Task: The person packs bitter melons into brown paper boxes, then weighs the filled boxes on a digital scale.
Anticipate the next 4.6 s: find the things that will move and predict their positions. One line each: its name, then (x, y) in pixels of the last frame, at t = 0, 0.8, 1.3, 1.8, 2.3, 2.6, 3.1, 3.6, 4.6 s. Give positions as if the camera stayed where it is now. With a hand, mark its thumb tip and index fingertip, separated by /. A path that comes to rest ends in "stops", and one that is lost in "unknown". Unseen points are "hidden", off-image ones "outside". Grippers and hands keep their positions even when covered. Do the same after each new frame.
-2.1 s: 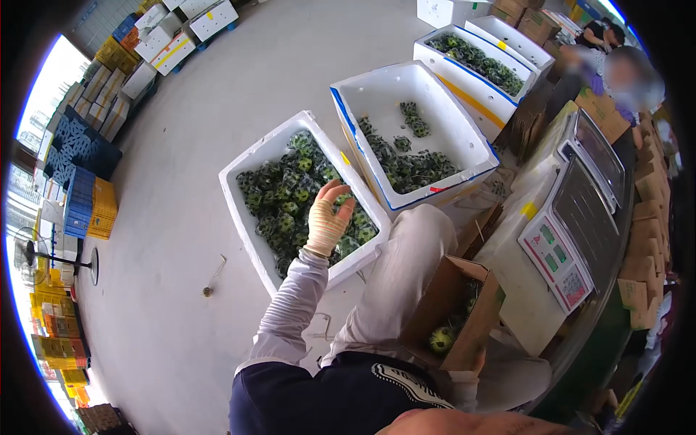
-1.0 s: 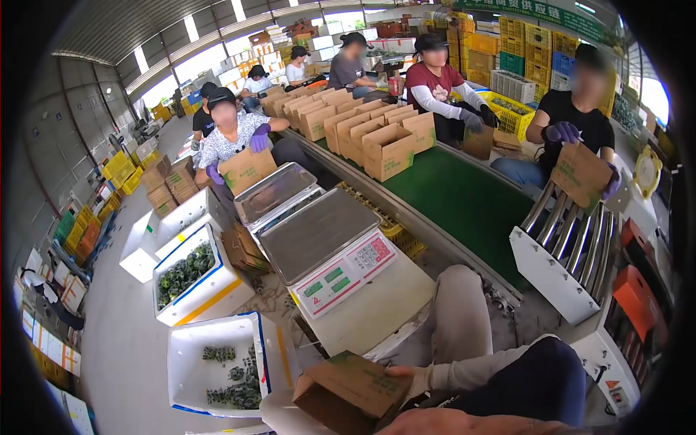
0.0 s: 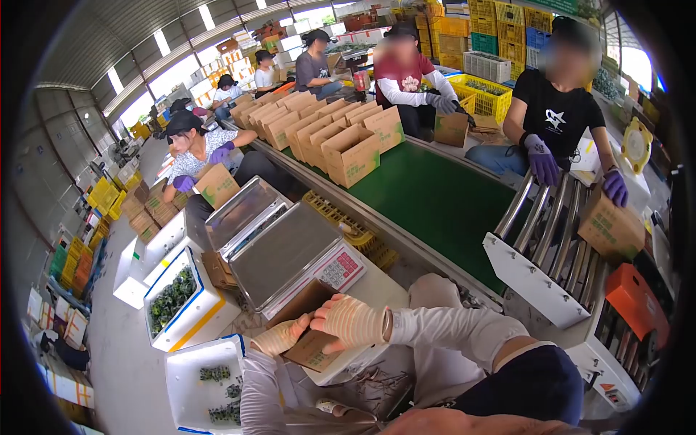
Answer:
brown paper box: (307, 324) (341, 307) (275, 251) (267, 256) stops
small wrapped bitter melon: (234, 390) (234, 390) (234, 390) (234, 390) (234, 390) (234, 390) (234, 390) (234, 390) (225, 374)
left hand: (313, 322)/(318, 315) (293, 330)/(294, 323) (231, 281)/(243, 279) (219, 286)/(230, 279) (208, 286)/(221, 281) (198, 310)/(208, 299) (183, 404)/(189, 406) (234, 407)/(228, 410) (238, 385)/(228, 380)
right hand: (329, 345)/(321, 326) (367, 316)/(354, 315) (274, 264)/(268, 254) (261, 256)/(257, 244) (299, 208)/(297, 205) (248, 280)/(235, 277) (315, 372)/(306, 367) (320, 369)/(311, 365) (314, 372)/(304, 365)

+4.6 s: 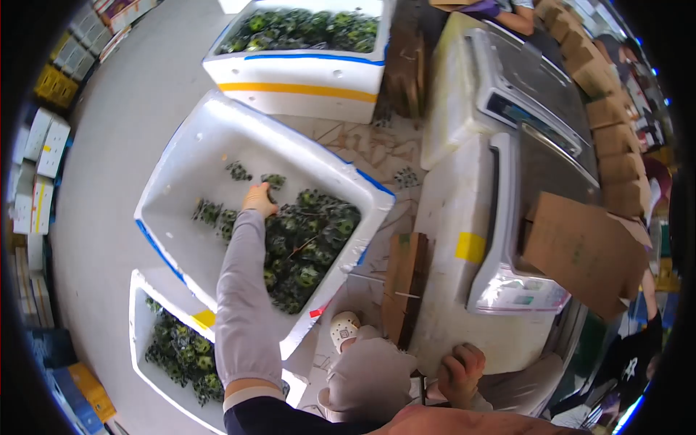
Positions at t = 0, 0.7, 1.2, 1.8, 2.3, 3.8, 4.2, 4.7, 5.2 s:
brown paper box: (585, 252) (585, 252) (603, 277) (609, 284) (606, 243) (628, 373) hidden hidden hidden
left hand: (275, 210)/(267, 189) (619, 301)/(622, 278) (641, 313)/(635, 235) (648, 305)/(644, 243) (605, 209)/(605, 157) (632, 351)/(628, 326) (581, 344)/(580, 321) (397, 293)/(389, 286) (386, 287)/(396, 283)
right hand: (440, 365)/(446, 356) (459, 388)/(465, 384) (619, 381)/(627, 372) (648, 294)/(656, 271) (624, 248)/(627, 208) (521, 393)/(525, 380) (524, 387)/(526, 379) (504, 369)/(506, 364) (504, 369)/(507, 365)

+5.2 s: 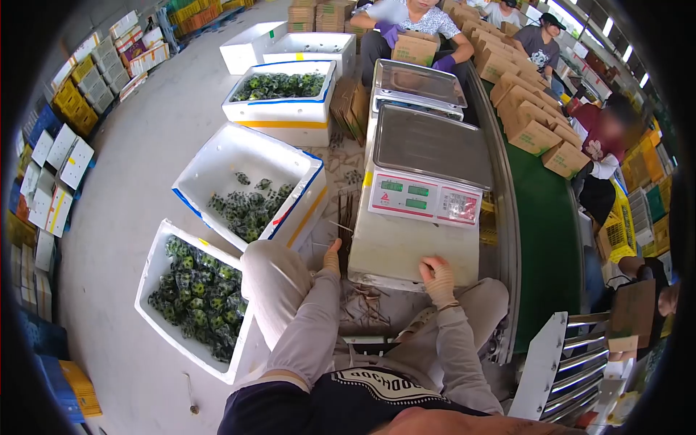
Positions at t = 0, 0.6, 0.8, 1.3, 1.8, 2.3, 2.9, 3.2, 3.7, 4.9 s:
brown paper box: hidden (319, 195) (376, 201) (405, 256) (402, 235) (408, 220) (380, 231) (373, 234) (371, 216) (375, 223)
left hand: (335, 238)/(346, 241) (317, 231)/(308, 211) (320, 237)/(330, 205) (402, 243)/(396, 241) (368, 185)/(373, 154) (387, 189)/(378, 165) (297, 230)/(272, 209) (218, 313)/(190, 308) (238, 327)/(223, 310) (236, 323)/(224, 297)
right hand: (423, 265)/(423, 260) (425, 278)/(427, 271) (438, 269)/(455, 251) (437, 264)/(455, 227) (430, 286)/(437, 260) (424, 242)/(424, 224) (413, 259)/(401, 195) (411, 254)/(394, 196) (405, 244)/(404, 211) (396, 265)/(399, 248)

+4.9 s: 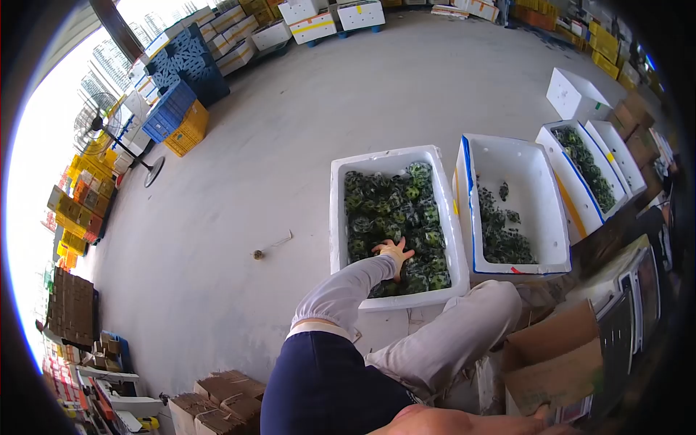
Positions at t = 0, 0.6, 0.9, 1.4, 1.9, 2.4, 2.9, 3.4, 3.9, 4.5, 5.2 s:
brown paper box: (552, 359) (539, 385) (537, 386) (534, 373) (518, 377) (500, 378) (478, 363) (488, 370) (488, 368) (489, 373) (542, 389)
handful of wrapped bitter melons: hidden hidden hidden hidden (413, 261) hidden hidden hidden hidden (480, 300) (544, 413)
left hand: (397, 280)/(412, 254) (403, 285)/(412, 258) (406, 279)/(411, 265) (412, 293)/(423, 275) (409, 244)/(419, 253) (446, 275)/(448, 251) (397, 295)/(402, 267) (391, 292)/(394, 278) (386, 295)/(392, 278) (466, 337)/(492, 300) (533, 411)/(557, 403)
right hand: (525, 396)/(538, 389) (520, 422)/(537, 408) (520, 422)/(540, 407) (521, 410)/(541, 394) (504, 413)/(522, 397) (488, 418)/(490, 397) (478, 402)/(474, 384) (485, 408)/(482, 387) (484, 409)/(480, 387) (485, 408)/(487, 389) outside/(523, 429)

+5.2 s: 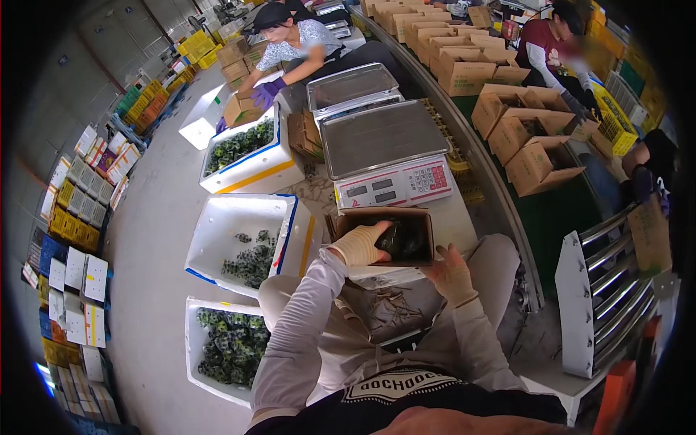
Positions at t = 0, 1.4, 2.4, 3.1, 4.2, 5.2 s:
brown paper box: (383, 237) (364, 127) (363, 130) (367, 129) (541, 179) (528, 137)
handful of wrapped bitter melons: (398, 238) (360, 127) (358, 132) (361, 120) hidden hidden
left hand: (387, 257)/(390, 223) (325, 142)/(331, 145) (314, 139)/(313, 127) (329, 124)/(332, 119) (528, 177)/(508, 166) (336, 260)/(327, 261)
right hand: (450, 248)/(435, 245) (390, 141)/(388, 128) (424, 109)/(422, 98) (412, 110)/(387, 102) (473, 276)/(479, 264) (393, 294)/(389, 286)

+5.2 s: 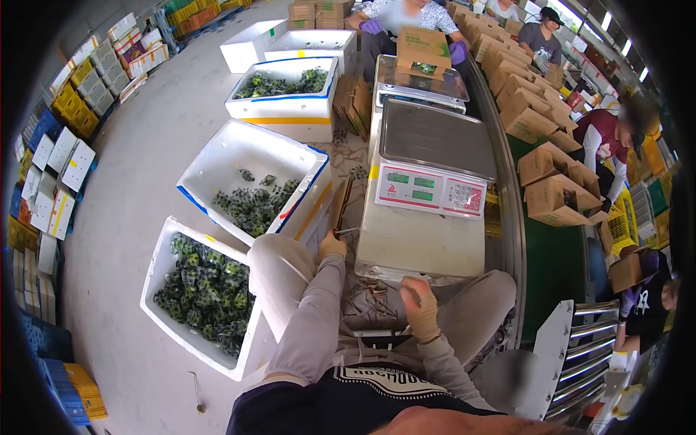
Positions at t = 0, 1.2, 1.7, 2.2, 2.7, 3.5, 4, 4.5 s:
brown paper box: (341, 207) (422, 225) (412, 235) (418, 222) (414, 215) (379, 223) (358, 217) (346, 229)
handful of wrapped bitter melons: hidden hidden hidden hidden hidden hidden (193, 289) (197, 274)
left hand: (344, 235)/(332, 232) (354, 224)/(352, 213) (395, 200)/(379, 194) (407, 222)/(396, 192) (395, 173)/(383, 162) (215, 295)/(194, 272) (218, 298)/(198, 280) (216, 287)/(191, 267)
right hand: (406, 293)/(406, 285) (476, 262)/(497, 238) (456, 259)/(466, 226) (427, 276)/(427, 246) (434, 212)/(457, 186) (417, 243)/(407, 187) (386, 243)/(398, 199) (384, 246)/(381, 221)

